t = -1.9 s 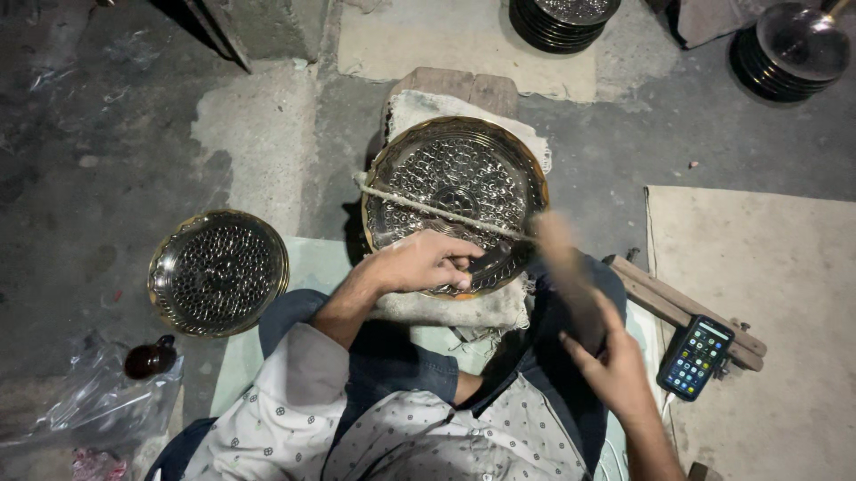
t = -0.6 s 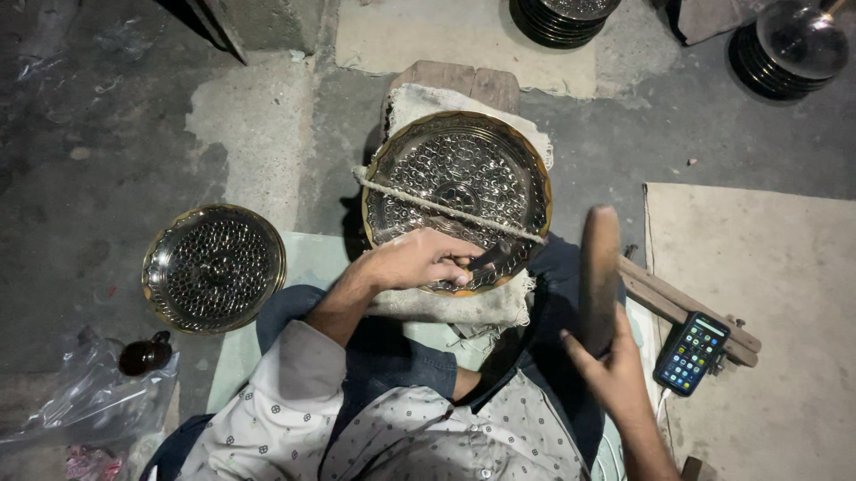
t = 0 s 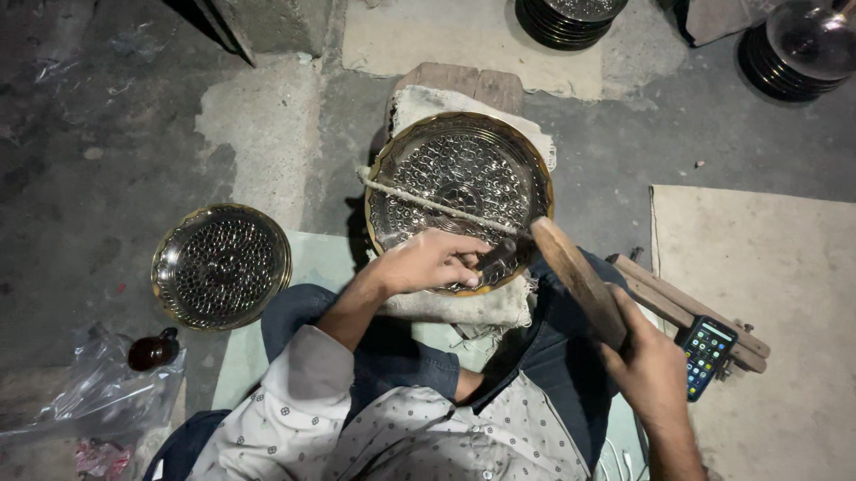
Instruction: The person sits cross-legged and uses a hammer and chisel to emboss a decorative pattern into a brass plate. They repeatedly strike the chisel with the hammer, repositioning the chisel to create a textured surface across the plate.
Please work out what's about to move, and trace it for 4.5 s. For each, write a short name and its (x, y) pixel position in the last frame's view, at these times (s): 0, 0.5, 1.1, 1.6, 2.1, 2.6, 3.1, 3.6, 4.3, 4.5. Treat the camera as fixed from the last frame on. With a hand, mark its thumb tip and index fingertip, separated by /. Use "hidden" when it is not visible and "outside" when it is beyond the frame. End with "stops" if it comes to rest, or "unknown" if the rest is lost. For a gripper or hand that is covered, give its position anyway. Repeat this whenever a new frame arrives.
wooden mallet stick: (579, 283) (559, 282) (577, 288) (559, 288) (567, 281) (571, 268) (584, 263) (589, 266) (576, 270) (568, 274)
right hand: (600, 353)/(618, 291) (578, 347)/(593, 291) (574, 343)/(602, 297) (579, 355)/(595, 298) (592, 348)/(606, 288) (592, 328)/(610, 269) (580, 321)/(606, 271) (575, 324)/(603, 275) (606, 333)/(618, 277) (604, 336)/(612, 278)

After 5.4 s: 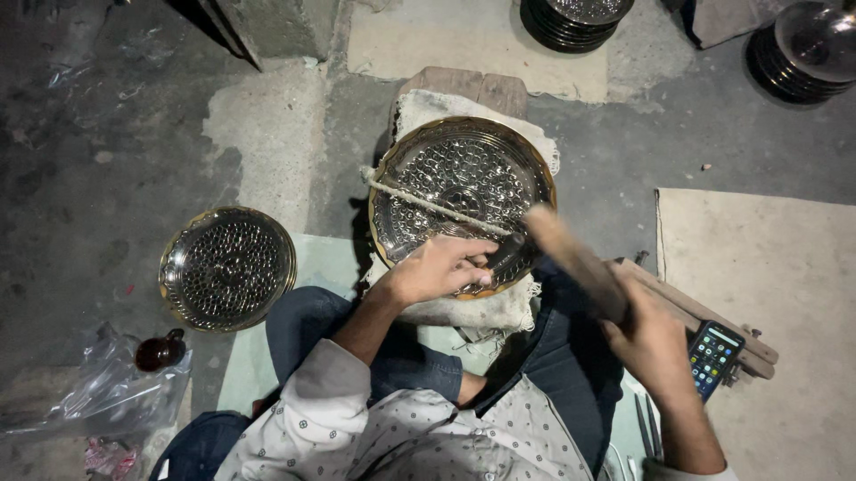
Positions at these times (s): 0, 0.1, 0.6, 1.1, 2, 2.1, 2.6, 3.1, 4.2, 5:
wooden mallet stick: (578, 265) (598, 259) (609, 259) (600, 265) hidden hidden hidden hidden (565, 282) (585, 289)
small metal chisel: (503, 250) (504, 251) (504, 253) (503, 251) (390, 230) (391, 232) (376, 203) (383, 247) (492, 258) (496, 259)
left hand: (486, 279)/(497, 248) (487, 278)/(499, 245) (485, 277)/(497, 249) (488, 277)/(497, 246) (402, 230)/(364, 173) (399, 227)/(368, 168) (390, 183)/(383, 182) (388, 260)/(392, 240) (472, 285)/(491, 252) (470, 286)/(492, 259)
right hand: (598, 325)/(617, 270) (594, 317)/(622, 262) (588, 319)/(625, 264) (606, 322)/(625, 269) (631, 309)/(641, 292) (578, 286)/(600, 250) (559, 240)/(570, 214) (604, 403)/(614, 402) (566, 344)/(589, 305) (571, 346)/(598, 305)

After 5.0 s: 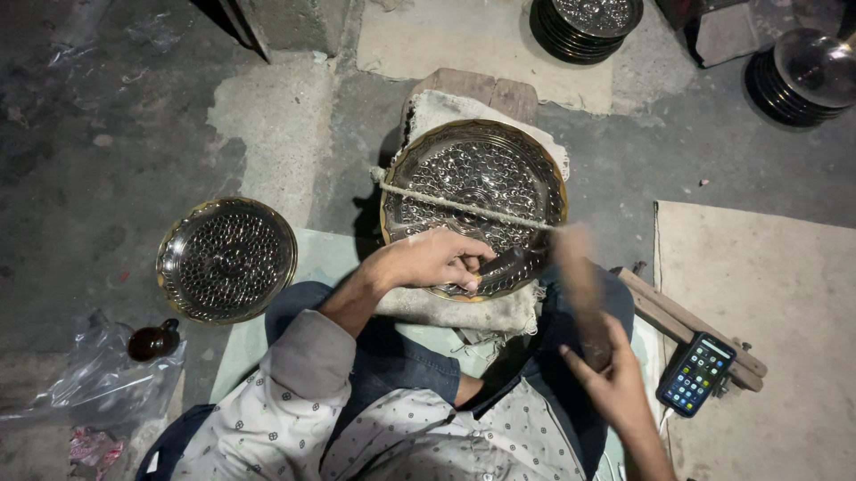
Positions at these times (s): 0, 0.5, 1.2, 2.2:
wooden mallet stick: (583, 297) (564, 298) (572, 294) (560, 289)
right hand: (567, 353)/(595, 313) (570, 359)/(591, 313) (598, 362)/(612, 309) (578, 350)/(593, 304)

